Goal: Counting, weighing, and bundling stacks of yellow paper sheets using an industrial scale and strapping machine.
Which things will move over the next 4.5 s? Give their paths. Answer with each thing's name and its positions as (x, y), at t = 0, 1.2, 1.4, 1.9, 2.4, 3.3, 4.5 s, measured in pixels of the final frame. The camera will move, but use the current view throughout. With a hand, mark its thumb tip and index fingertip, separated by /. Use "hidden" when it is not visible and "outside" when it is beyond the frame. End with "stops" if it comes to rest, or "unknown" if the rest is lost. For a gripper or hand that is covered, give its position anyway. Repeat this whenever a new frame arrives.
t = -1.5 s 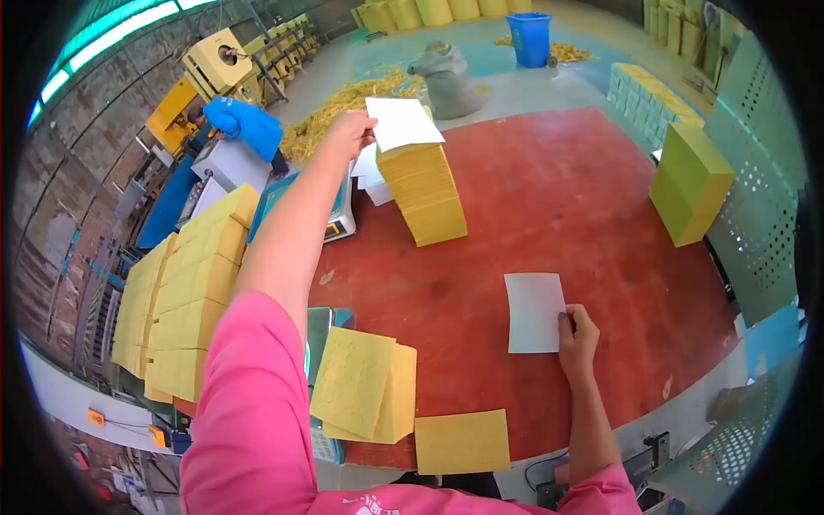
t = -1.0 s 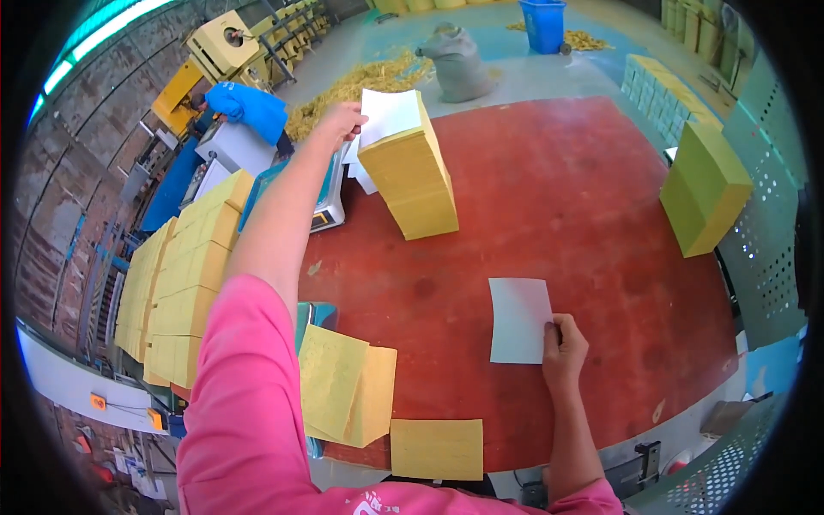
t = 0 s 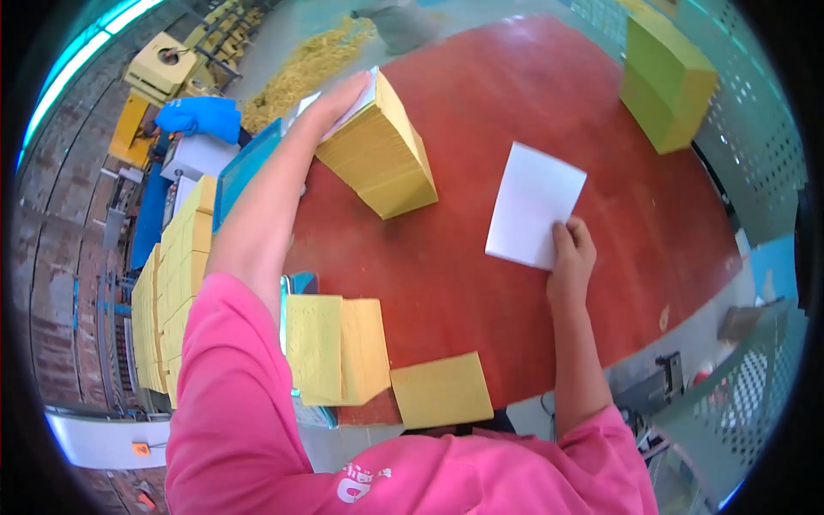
tall stack of yellow paper: (380, 152) (565, 325) (598, 414) (590, 503) (575, 485) stops
white paper sheet: (353, 103) (571, 388) (598, 475) hidden hidden hidden hidden
white paper sheet: (534, 206) (539, 440) (539, 512) outside outside outside hidden
left hand: (368, 74)/(370, 76) (630, 387)/(661, 333) (636, 478)/(669, 446) outside (592, 501)/(600, 492) (590, 508)/(591, 500) (589, 497)/(584, 489)
right hand: (560, 227)/(554, 225) (552, 454)/(554, 447) outside outside outside outside outside

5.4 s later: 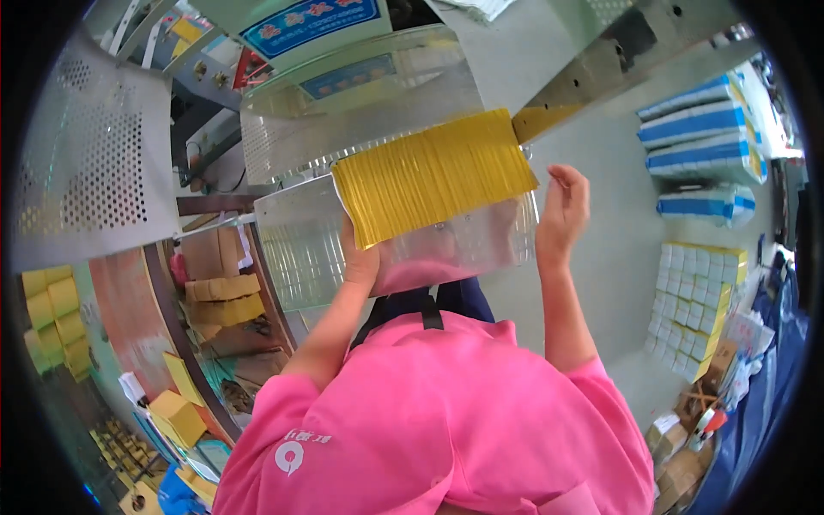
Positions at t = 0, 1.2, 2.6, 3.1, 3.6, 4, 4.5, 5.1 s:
tall stack of yellow paper: (434, 176) (433, 176) (440, 178) (429, 178) (418, 229) (412, 228) (414, 231) (403, 138)
left hand: (368, 214)/(364, 200) (374, 228)/(351, 187) (355, 240)/(348, 195) (343, 208)/(343, 186) (341, 219)/(355, 229) (315, 229)/(342, 231) (332, 239)/(360, 221) (333, 146)/(350, 137)
right hand: (551, 184)/(551, 168) (333, 171)/(334, 159) (356, 168)/(344, 148) (515, 178)/(507, 170) (492, 192)/(481, 191) (498, 205)/(487, 197) (498, 207)/(481, 188) (482, 122)/(468, 111)

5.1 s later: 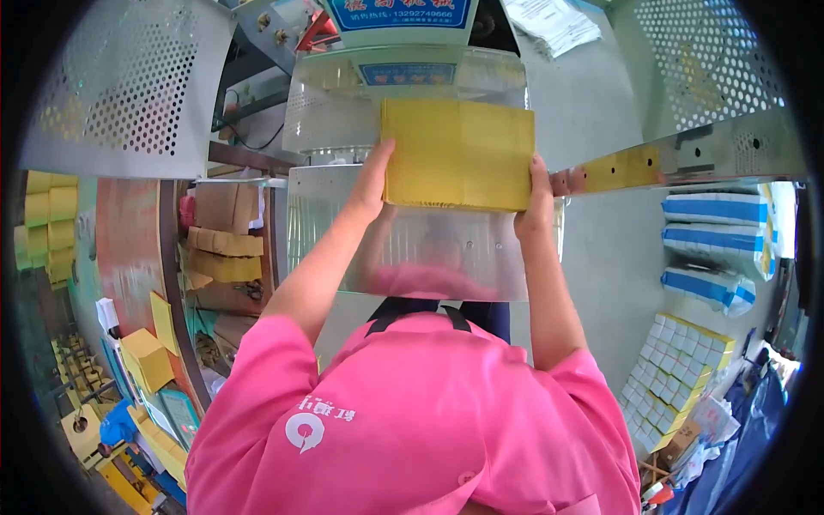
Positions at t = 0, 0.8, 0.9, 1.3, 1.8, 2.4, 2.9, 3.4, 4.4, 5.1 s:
tall stack of yellow paper: (457, 153) (458, 157) (457, 156) (459, 152) (458, 159) (438, 237) (431, 226) (429, 226) (431, 221) (423, 268)
left hand: (389, 140)/(406, 136) (399, 149)/(408, 143) (398, 148)/(408, 142) (406, 144)/(416, 143) (400, 150)/(414, 146) (342, 202)/(360, 194) (352, 196)/(356, 180) (361, 229)/(353, 225) (337, 230)/(357, 210) (331, 233)/(351, 209)
right hand: (536, 161)/(524, 145) (534, 161)/(525, 149) (533, 161)/(525, 150) (527, 160)/(529, 155) (531, 166)/(519, 158) (542, 233)/(534, 214) (508, 232)/(500, 218) (503, 225)/(496, 213) (515, 250)/(514, 225) (531, 266)/(539, 238)

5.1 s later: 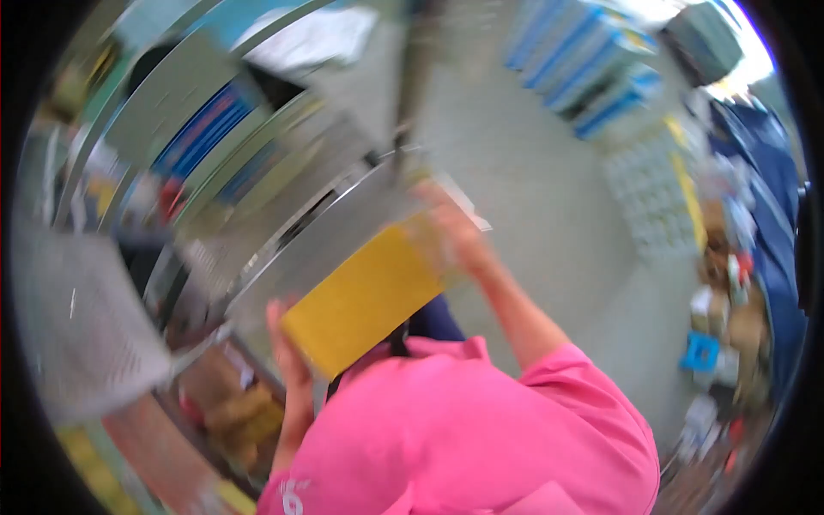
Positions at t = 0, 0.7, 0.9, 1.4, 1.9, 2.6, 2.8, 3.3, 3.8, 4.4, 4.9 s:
tall stack of yellow paper: (364, 296) (514, 289) (561, 287) (624, 235) (658, 191) (668, 170) (665, 169) (662, 172) (662, 169) hidden hidden
white paper sheet: hidden hidden hidden (625, 195) (657, 155) (666, 164) (664, 163) hidden hidden hidden hidden
left hand: (282, 329)/(282, 302) (496, 266)/(492, 264) (560, 259)/(554, 262) (634, 195)/(628, 204) (663, 154)/(660, 165) (667, 159)/(666, 163) (665, 157)/(664, 161) (662, 161)/(662, 166) (644, 177)/(631, 181) (613, 300)/(609, 303) (614, 333)/(613, 332)
right hand: (427, 220)/(415, 197) (560, 289)/(550, 280) (598, 294)/(585, 290) (654, 257)/(646, 252) (683, 202)/(675, 198) (681, 149)/(675, 156) (676, 147)/(670, 154) (673, 148)/(667, 157) (684, 166)/(682, 167) (627, 143)/(621, 139) (556, 226)/(548, 223)

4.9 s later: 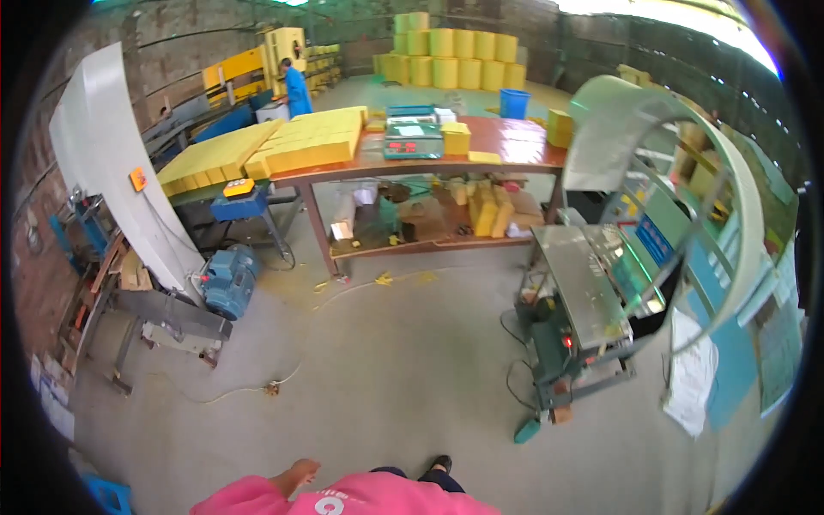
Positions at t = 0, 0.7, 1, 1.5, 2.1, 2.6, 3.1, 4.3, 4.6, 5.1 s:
left hand: (322, 467)/(321, 470) (321, 340)/(322, 346) (331, 262)/(331, 270) (369, 191)/(368, 197) (415, 127)/(415, 130) stops
right hand: (488, 482)/(493, 479) (448, 359)/(446, 364) (448, 345)/(448, 352) (441, 241)/(438, 244) (427, 134)/(429, 131) (419, 134)/(422, 133) (420, 132)/(422, 128) stops

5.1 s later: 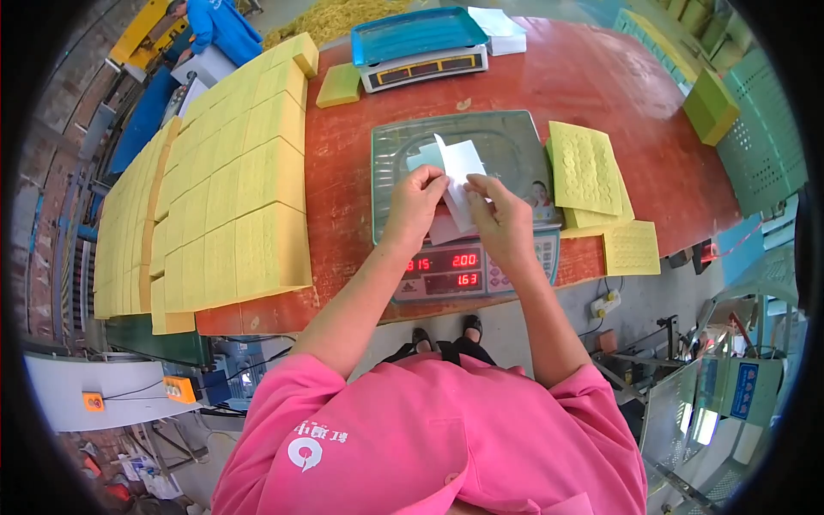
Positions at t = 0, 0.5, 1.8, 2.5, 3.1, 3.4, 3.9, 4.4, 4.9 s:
white paper sheet: (430, 167) (434, 180) (409, 167) (415, 207) (422, 193) (691, 145) (727, 75) (711, 82) (712, 83)
white paper sheet: (453, 184) (469, 178) (476, 189) (467, 186) (622, 130) (695, 179) (690, 187) stops
left hand: (449, 179)/(451, 180) (439, 186)/(426, 157) (388, 168)/(392, 145) (387, 213)/(394, 208) (404, 206)/(411, 188) (671, 87)/(672, 85) (712, 70)/(711, 68) (699, 73)/(696, 69) (700, 73)/(697, 71)
right hand: (471, 199)/(473, 177) (486, 187)/(484, 163) (548, 177)/(548, 169) (485, 197)/(484, 189) (635, 156)/(638, 150) (698, 197)/(698, 193) (691, 205)/(692, 202) stops

